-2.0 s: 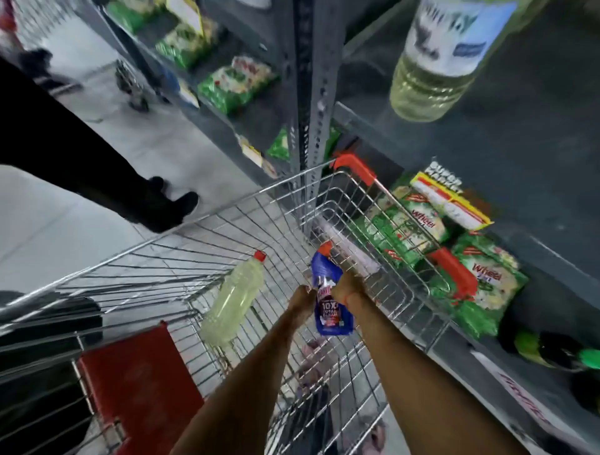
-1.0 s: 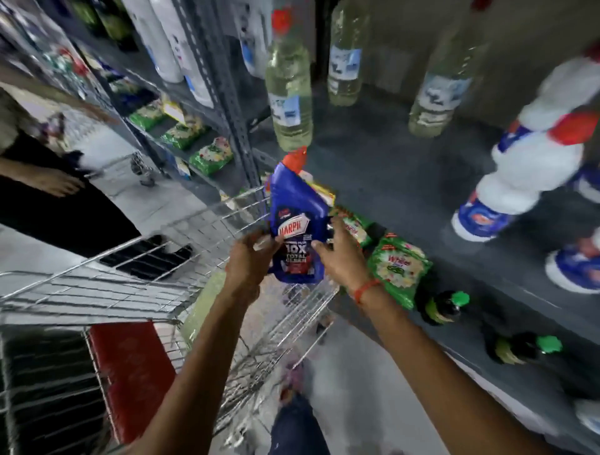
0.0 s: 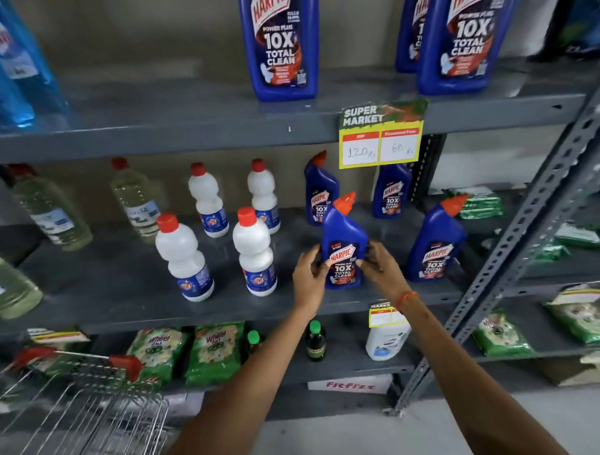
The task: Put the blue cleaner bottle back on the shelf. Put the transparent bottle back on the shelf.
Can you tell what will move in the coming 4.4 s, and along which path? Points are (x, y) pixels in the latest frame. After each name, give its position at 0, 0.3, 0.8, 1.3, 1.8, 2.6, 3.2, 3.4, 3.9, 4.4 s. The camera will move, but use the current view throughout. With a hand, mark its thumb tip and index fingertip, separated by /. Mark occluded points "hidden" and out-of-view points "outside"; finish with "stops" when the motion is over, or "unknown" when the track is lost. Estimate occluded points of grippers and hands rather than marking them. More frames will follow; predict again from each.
blue Harpic cleaner bottle: (343, 244) (342, 247) (337, 259) stops
left hand: (331, 263)/(321, 247) (330, 266)/(320, 251) (322, 271)/(308, 254) (67, 359)/(57, 341) outside outside outside outside outside outside
right hand: (358, 266)/(361, 247) (357, 266)/(361, 247) (361, 272)/(369, 248) (82, 352)/(87, 330) outside outside outside outside outside outside

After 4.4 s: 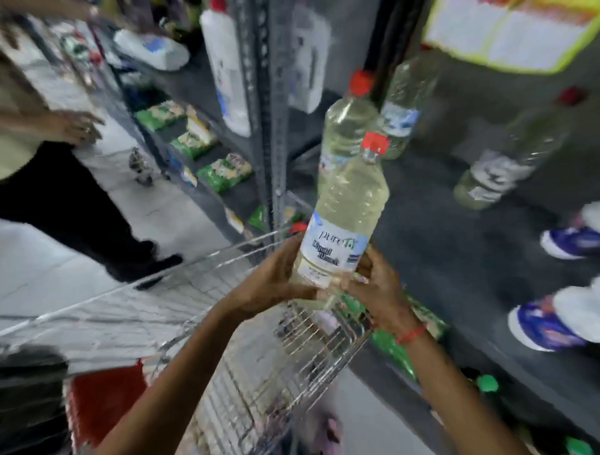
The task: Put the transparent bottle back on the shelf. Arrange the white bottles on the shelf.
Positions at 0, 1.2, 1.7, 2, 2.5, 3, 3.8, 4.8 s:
transparent bottle with red cap: (341, 225) (449, 223) (448, 224) (447, 224) (450, 225) (452, 223) (434, 222) (434, 222)
transparent bottle with red cap: (345, 127) (345, 127) (335, 154) (333, 154) (329, 156) (328, 156) (315, 156) (315, 156)
white bottle with red cap: (562, 317) (562, 317) (562, 317) (562, 317) (562, 317) (562, 317) (561, 295) (556, 295)
left hand: (318, 305)/(319, 250) (422, 277)/(414, 214) (344, 213)/(303, 181) (340, 209)/(312, 182) (339, 209)/(314, 185) (352, 212)/(303, 178) (571, 364)/(517, 295) (560, 359)/(525, 308)
right hand: (332, 286)/(339, 250) (418, 271)/(453, 236) (394, 258)/(459, 249) (394, 257)/(437, 250) (398, 261)/(439, 255) (395, 257)/(456, 245) outside outside

